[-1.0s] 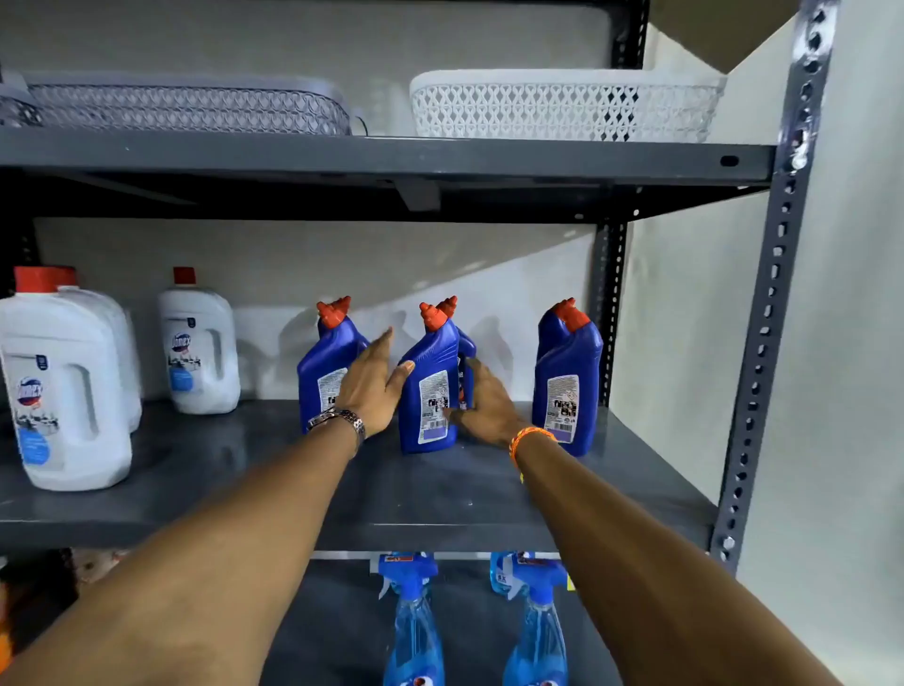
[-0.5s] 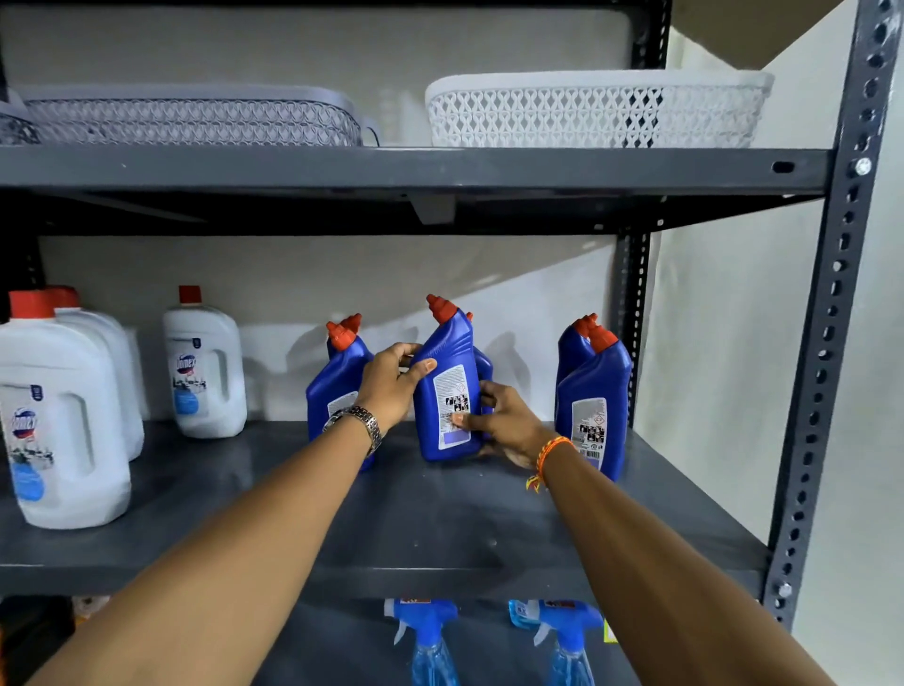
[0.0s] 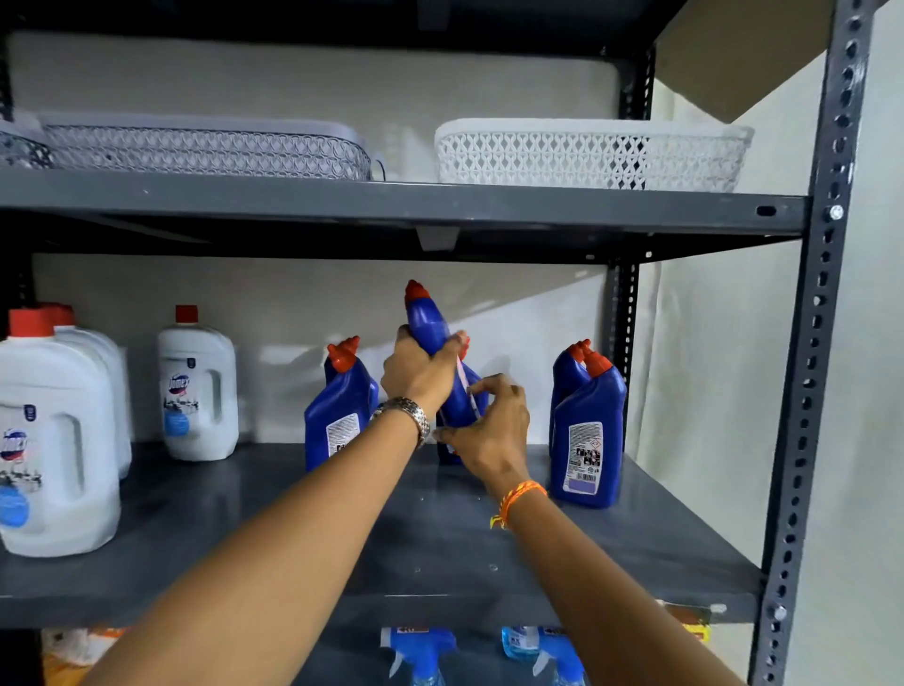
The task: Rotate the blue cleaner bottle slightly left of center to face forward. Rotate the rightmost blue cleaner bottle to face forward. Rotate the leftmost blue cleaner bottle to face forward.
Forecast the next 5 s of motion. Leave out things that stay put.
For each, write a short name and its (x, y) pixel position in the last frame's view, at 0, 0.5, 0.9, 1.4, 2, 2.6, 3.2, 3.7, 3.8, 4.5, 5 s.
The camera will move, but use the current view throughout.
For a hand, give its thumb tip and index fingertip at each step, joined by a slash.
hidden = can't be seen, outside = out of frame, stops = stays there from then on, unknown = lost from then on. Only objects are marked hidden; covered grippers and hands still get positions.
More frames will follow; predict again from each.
blue Harpic cleaner bottle: (445, 365) (450, 404) (452, 433) stops
blue Harpic cleaner bottle: (588, 437) (588, 437) (588, 437) (588, 437) (598, 407) (594, 383) (592, 435) stops
blue Harpic cleaner bottle: (338, 421) (338, 421) (338, 421) (338, 421) (338, 421) (338, 421) (338, 421) (338, 421) (338, 421) (344, 433) (329, 392)
left hand: (471, 331)/(440, 339) (454, 375)/(451, 358) (454, 405)/(450, 386) (480, 394)/(477, 375) (589, 396)/(574, 392) (596, 347)/(580, 352) (587, 411)/(579, 404) (475, 405)/(484, 385) (395, 408)/(398, 384) (321, 430)/(316, 417) (307, 376)/(304, 369)
right hand: (434, 431)/(472, 392) (442, 463)/(460, 431) (440, 488)/(467, 456) (592, 451)/(647, 425) (598, 454)/(598, 431) (598, 435)/(623, 397) (591, 477)/(606, 443) (619, 429)/(643, 399) (598, 404)/(621, 366) (346, 483)/(360, 454) (325, 435)/(346, 416)

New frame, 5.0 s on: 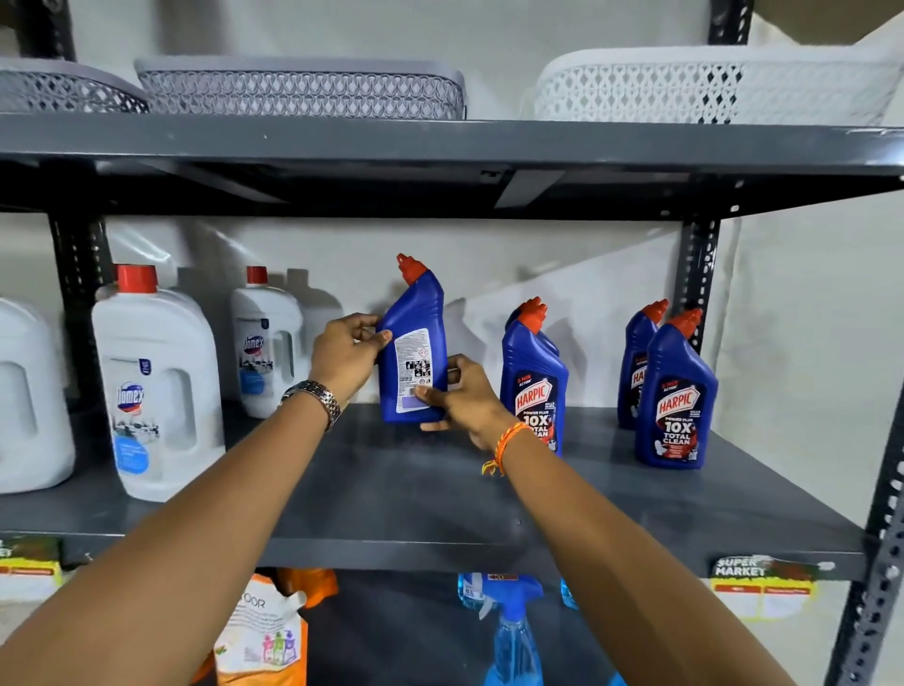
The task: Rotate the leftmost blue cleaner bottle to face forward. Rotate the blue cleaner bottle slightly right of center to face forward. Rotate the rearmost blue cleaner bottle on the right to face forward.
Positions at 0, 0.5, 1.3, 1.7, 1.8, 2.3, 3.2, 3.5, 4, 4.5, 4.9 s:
blue Harpic cleaner bottle: (534, 392) (534, 392) (534, 392) (534, 392) (534, 392) (534, 392) (534, 392) (534, 392) (548, 421) stops
blue Harpic cleaner bottle: (412, 349) (396, 351) (409, 387) (402, 394) (399, 403) (390, 421) stops
left hand: (391, 334)/(385, 327) (410, 331)/(397, 320) (401, 402)/(392, 391) (392, 415)/(385, 410) (386, 428)/(379, 419) (376, 445)/(368, 425) (525, 422)/(503, 397) (524, 416)/(511, 407) (538, 455)/(519, 432) (612, 453)/(589, 417) (671, 428)/(640, 414)
right hand: (412, 392)/(430, 373) (387, 424)/(428, 377) (419, 435)/(429, 413) (416, 448)/(428, 427) (416, 461)/(427, 436) (413, 478)/(425, 446) (546, 445)/(581, 396) (540, 443)/(546, 412) (556, 481)/(564, 443) (656, 441)/(683, 412) (674, 429)/(678, 407)

